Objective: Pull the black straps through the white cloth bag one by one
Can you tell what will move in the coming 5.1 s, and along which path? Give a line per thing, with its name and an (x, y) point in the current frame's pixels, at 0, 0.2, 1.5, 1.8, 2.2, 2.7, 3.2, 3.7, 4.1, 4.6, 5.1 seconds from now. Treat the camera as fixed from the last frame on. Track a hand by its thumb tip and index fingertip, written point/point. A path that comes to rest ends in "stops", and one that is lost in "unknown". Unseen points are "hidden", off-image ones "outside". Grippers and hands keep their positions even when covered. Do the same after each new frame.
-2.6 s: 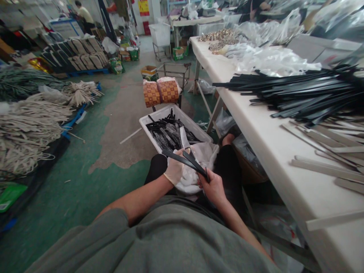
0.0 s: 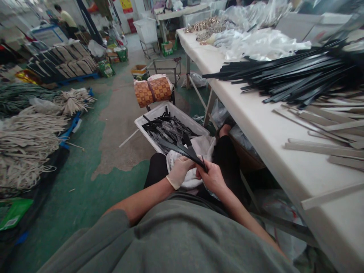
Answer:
bunch of black straps: (189, 155) (189, 159) (235, 164) (235, 163) (234, 161) (233, 160) (224, 156) (238, 130) (241, 127) (191, 156) (188, 157)
black strap in clear sleeve: (189, 146) (188, 150) (174, 101) (161, 78) hidden hidden hidden hidden hidden hidden hidden
clear plastic sleeve: hidden hidden hidden hidden hidden hidden hidden (209, 152) (198, 144) (190, 169) (188, 178)
left hand: (196, 155)/(197, 156) (188, 143)/(190, 145) (141, 32)/(143, 39) (138, 46)/(141, 50) (186, 149)/(184, 152) (189, 158)/(186, 161) (192, 156)/(190, 157) (192, 172)/(192, 172) (163, 162)/(168, 169) (181, 166)/(188, 172) (192, 172)/(191, 175)
right hand: (196, 165)/(197, 172) (195, 168)/(196, 172) (234, 170)/(230, 170) unknown

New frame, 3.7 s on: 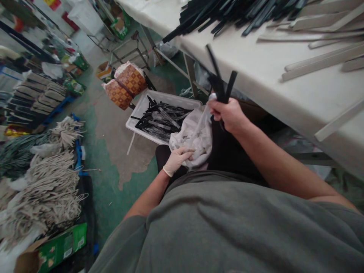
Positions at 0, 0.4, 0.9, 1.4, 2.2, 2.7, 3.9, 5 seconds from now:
bunch of black straps: (220, 88) (223, 81) (186, 136) (184, 139) (191, 135) (191, 136) (231, 145) (203, 141)
clear plastic sleeve: (200, 126) (187, 123) (191, 150) (192, 159) (188, 149) hidden (173, 143) (164, 140)
single black strap: hidden hidden hidden hidden hidden hidden (203, 152) (190, 146)
left hand: (193, 153)/(194, 151) (162, 155)/(171, 159) (181, 151)/(190, 153) (193, 152)/(195, 154) (192, 146)/(192, 148) unknown
right hand: (205, 104)/(212, 108) (206, 94)/(211, 98) (183, 143)/(188, 148) (188, 146)/(192, 146) (197, 146)/(198, 149) (197, 144)/(200, 149) (216, 153)/(221, 154) (196, 148)/(201, 155)

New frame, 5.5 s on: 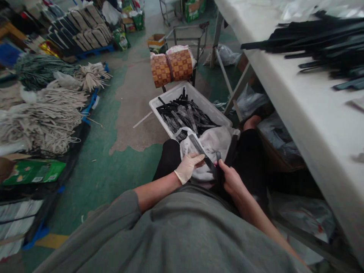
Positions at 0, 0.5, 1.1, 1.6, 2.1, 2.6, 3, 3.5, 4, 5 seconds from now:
bunch of black straps: (219, 165) (224, 169) (211, 159) (212, 161) (216, 169) (221, 162) (229, 163) (227, 144) (214, 154) (211, 145)
clear plastic sleeve: (188, 133) (186, 139) (188, 132) (190, 124) (192, 130) (197, 138) (201, 147) (219, 135) (202, 123) (209, 126)
single black strap: (208, 161) (208, 165) (204, 154) (203, 148) (202, 151) (207, 151) (209, 159) (220, 150) (204, 131) (209, 130)
left hand: (205, 156)/(204, 156) (204, 157)/(201, 163) (204, 153)/(202, 156) (207, 152)/(205, 154) (208, 155)/(205, 157) (213, 159)/(210, 160) (195, 134)/(202, 138) (213, 134)/(216, 136) (197, 115)/(200, 120) (207, 117)/(212, 118)
right hand: (219, 159)/(216, 165) (215, 174)/(219, 184) (209, 166)/(211, 172) (212, 167)/(214, 172) (215, 170)/(216, 178) (215, 168)/(217, 175) (220, 175)/(223, 185) (217, 149)/(215, 155) (212, 159)/(211, 165) (211, 150)/(210, 159)

